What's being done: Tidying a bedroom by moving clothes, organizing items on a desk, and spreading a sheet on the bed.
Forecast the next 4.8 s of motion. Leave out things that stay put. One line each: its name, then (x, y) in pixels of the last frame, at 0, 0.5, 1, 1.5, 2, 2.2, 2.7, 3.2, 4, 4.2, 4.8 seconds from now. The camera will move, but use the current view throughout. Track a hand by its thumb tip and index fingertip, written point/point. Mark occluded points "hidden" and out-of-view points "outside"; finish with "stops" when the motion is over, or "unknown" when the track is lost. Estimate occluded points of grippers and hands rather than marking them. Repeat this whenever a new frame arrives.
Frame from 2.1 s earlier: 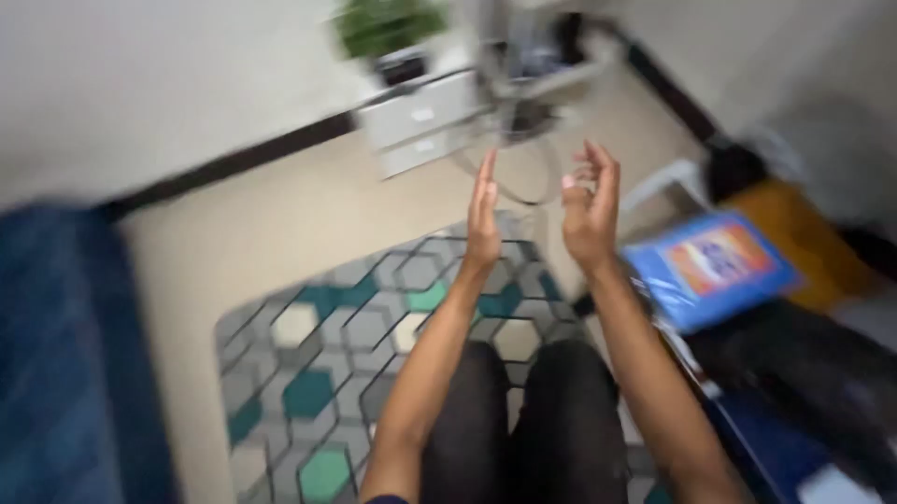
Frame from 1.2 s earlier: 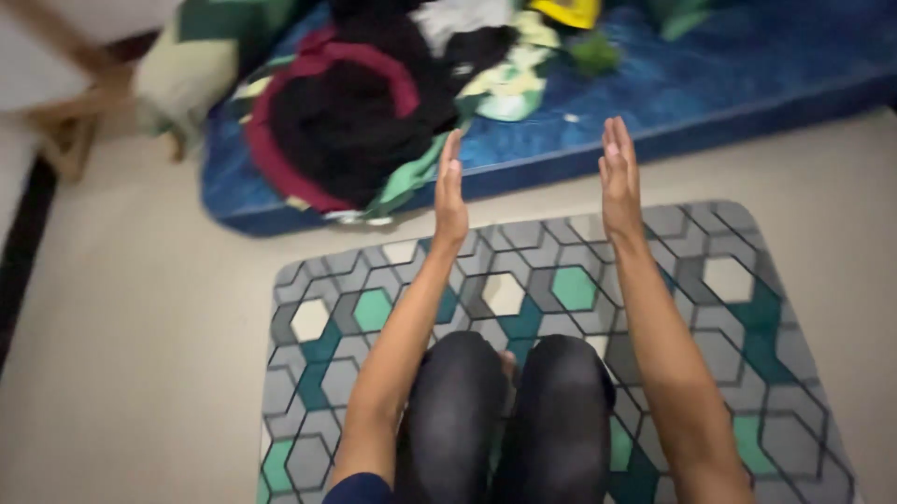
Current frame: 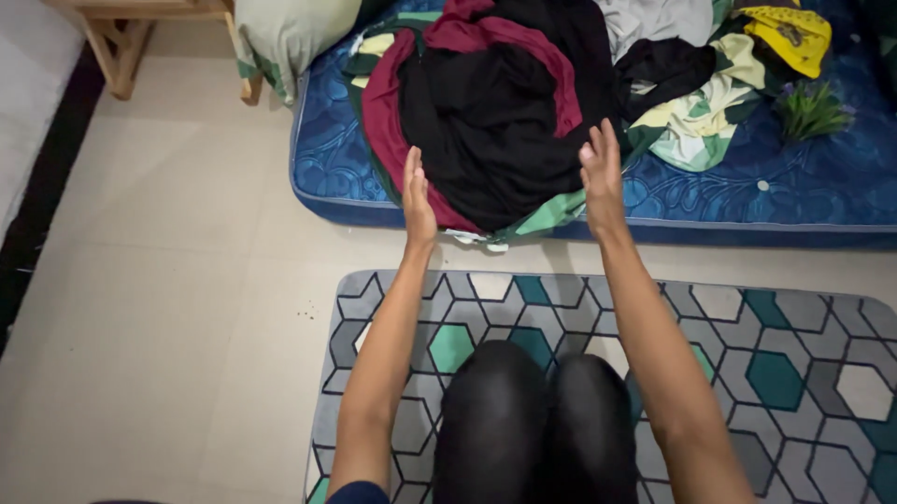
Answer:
black and maroon garment: (488, 119) (488, 119) (492, 97) (585, 56) outside hidden hidden hidden (714, 474) stops
left hand: (415, 171)/(413, 146) (436, 181)/(436, 164) (462, 143)/(464, 132) outside unknown
right hand: (588, 149)/(607, 119) (483, 196)/(496, 156) (528, 109)/(548, 81) outside unknown

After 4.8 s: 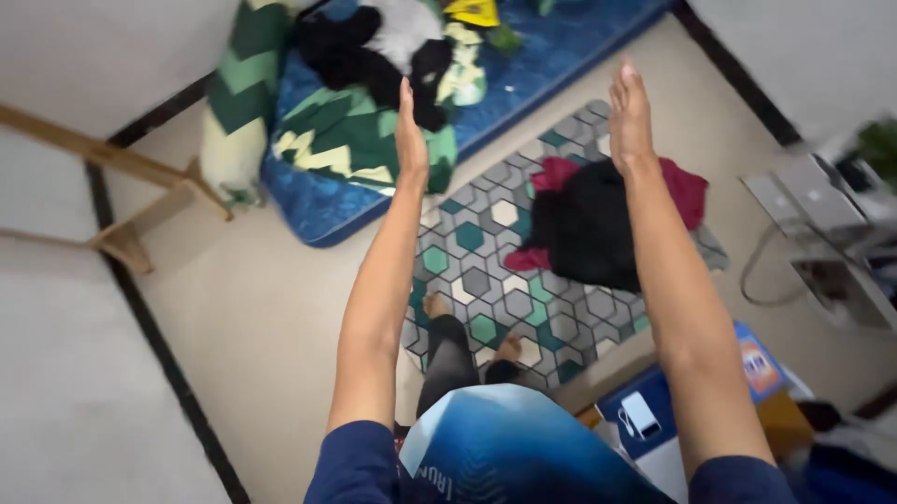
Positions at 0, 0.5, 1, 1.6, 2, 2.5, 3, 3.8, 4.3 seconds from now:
green zigzag bolster: (244, 95) (244, 95) (244, 95) (244, 95) (244, 95) (244, 95) (257, 100) (253, 72) (286, 70)
left hand: (404, 97)/(405, 78) (180, 133)/(188, 110) (108, 114)/(127, 94) (59, 66)/(82, 53) (140, 58)/(150, 51) (176, 66)/(182, 62) (216, 88)/(224, 91) (196, 56)/(209, 58) (201, 30)/(238, 34)
right hand: (631, 74)/(625, 55) (372, 29)/(377, 14) (281, 27)/(290, 18) (231, 33)/(243, 30) (241, 54)/(263, 52) (247, 76)/(269, 73) (259, 89)/(268, 93) (249, 61)/(266, 65) (272, 67)/(304, 67)

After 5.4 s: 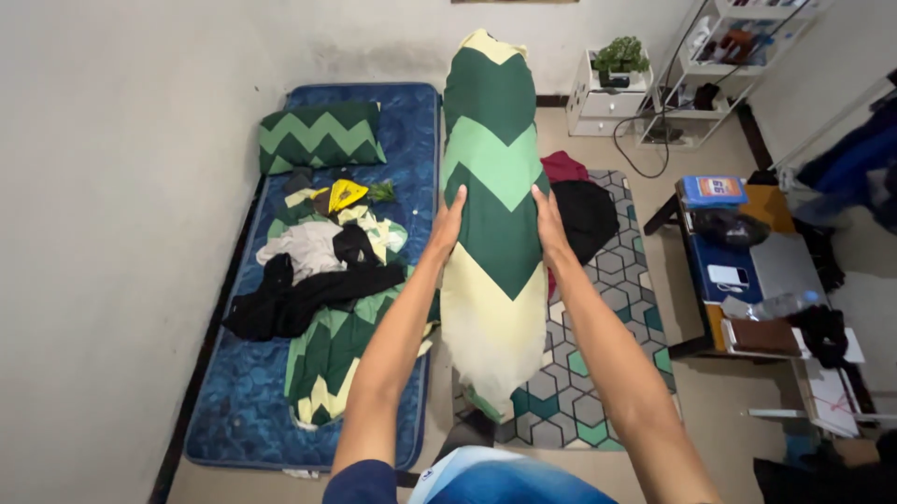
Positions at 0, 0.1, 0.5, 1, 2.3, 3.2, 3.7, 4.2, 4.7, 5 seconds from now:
green zigzag bolster: (495, 217) (497, 202) (511, 162) (524, 143) (507, 166) (514, 199) stops
left hand: (462, 187)/(457, 183) (466, 172)/(463, 166) (483, 135)/(484, 138) (502, 115)/(495, 121) (497, 150)/(493, 150) (458, 147)/(454, 143) (410, 142)/(401, 137) (395, 164)/(383, 159) (386, 150)/(372, 150) (354, 142)/(342, 144)
right hand: (536, 187)/(535, 176) (538, 171)/(537, 163) (550, 133)/(550, 128) (558, 109)/(560, 109) (525, 145)/(528, 144) (509, 129)/(509, 128) (481, 84)/(473, 88) (465, 87)/(454, 93) (445, 76)/(433, 83) (408, 70)/(399, 76)

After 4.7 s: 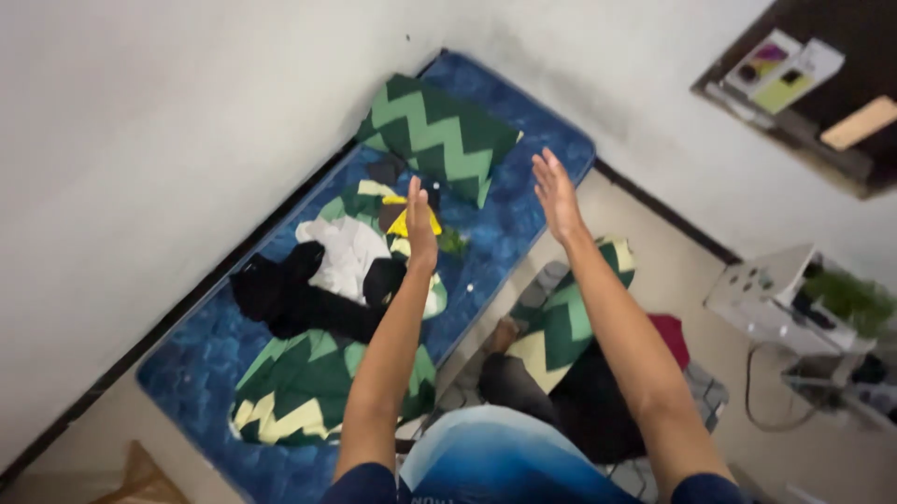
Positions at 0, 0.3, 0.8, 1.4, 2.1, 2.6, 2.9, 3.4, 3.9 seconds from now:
green zigzag pillow: (437, 137) (437, 137) (437, 137) (437, 137) (428, 145) (440, 152) (442, 137) (464, 145) (515, 198)
left hand: (422, 193)/(415, 177) (412, 148)/(406, 137) (410, 124)/(401, 113) (395, 116)/(389, 111) (411, 147)/(385, 157) (414, 132)/(391, 136) (414, 124)/(393, 121) (416, 132)/(411, 128) (466, 162)/(465, 159)
right hand: (555, 161)/(545, 149) (532, 110)/(524, 104) (490, 98)/(489, 87) (466, 76)/(467, 64) (441, 100)/(457, 88) (451, 101)/(456, 100) (463, 98)/(469, 103) (490, 108)/(497, 110) (581, 158)/(588, 166)

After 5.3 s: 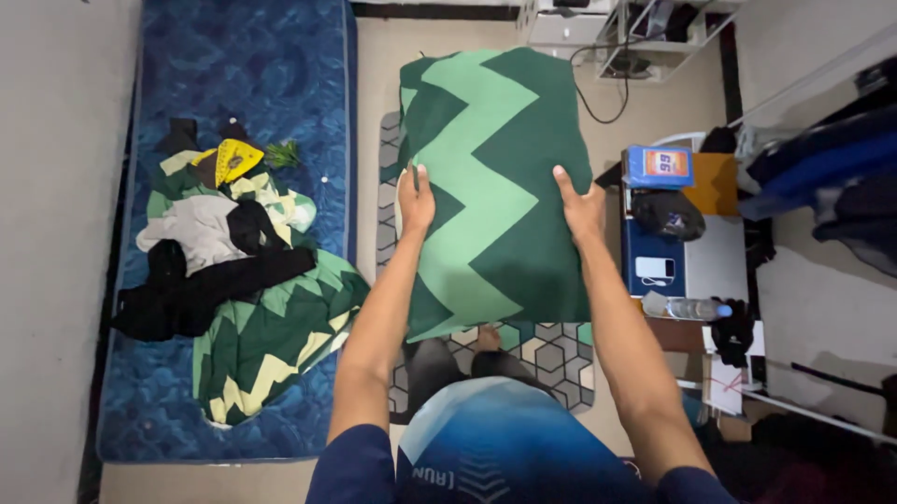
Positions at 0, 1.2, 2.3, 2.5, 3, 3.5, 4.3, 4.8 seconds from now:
left hand: (422, 168)/(423, 165) (441, 145)/(432, 139) (248, 366)/(244, 344) (205, 419)/(200, 394) (124, 497)/(122, 466) (122, 420)/(119, 399) (175, 343)/(169, 332) (181, 341)/(178, 334)
right hand: (556, 172)/(563, 174) (607, 145)/(599, 144) (407, 225)/(400, 216) (353, 267)/(353, 248) (278, 309)/(280, 289) (215, 277)/(221, 267) (220, 256)/(219, 246) (210, 278)/(211, 262)

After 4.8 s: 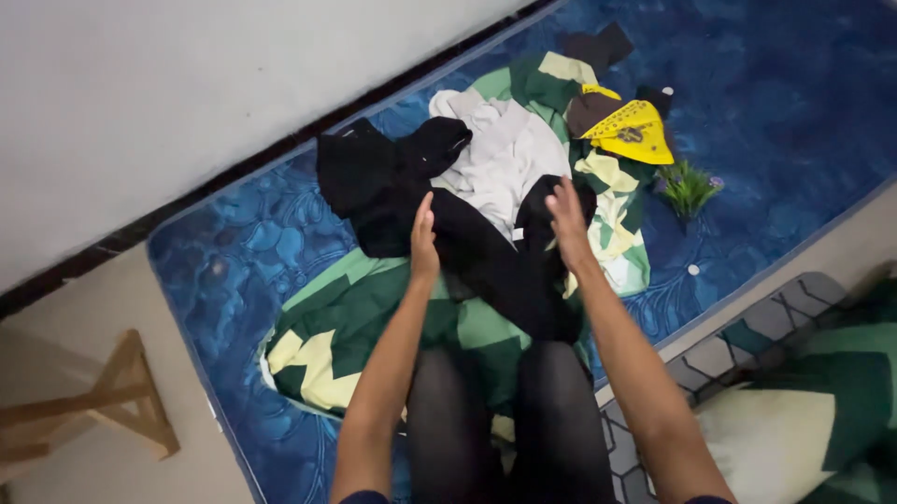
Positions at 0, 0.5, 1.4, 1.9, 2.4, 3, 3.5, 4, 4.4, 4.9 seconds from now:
bundle of black and white clothes: (462, 196) (463, 198) (524, 153) (793, 152) outside outside stops
left hand: (427, 213)/(429, 195) (440, 214)/(446, 200) (552, 215)/(491, 134) (891, 252)/outside outside outside (876, 261)/(873, 169) (633, 158)/(603, 93) (640, 122)/(620, 64) (629, 110)/(613, 68)
right hand: (552, 198)/(565, 177) (481, 243)/(501, 211) (576, 174)/(586, 130) outside outside outside outside (811, 178)/(869, 143) (748, 155)/(785, 140) (690, 161)/(721, 151)

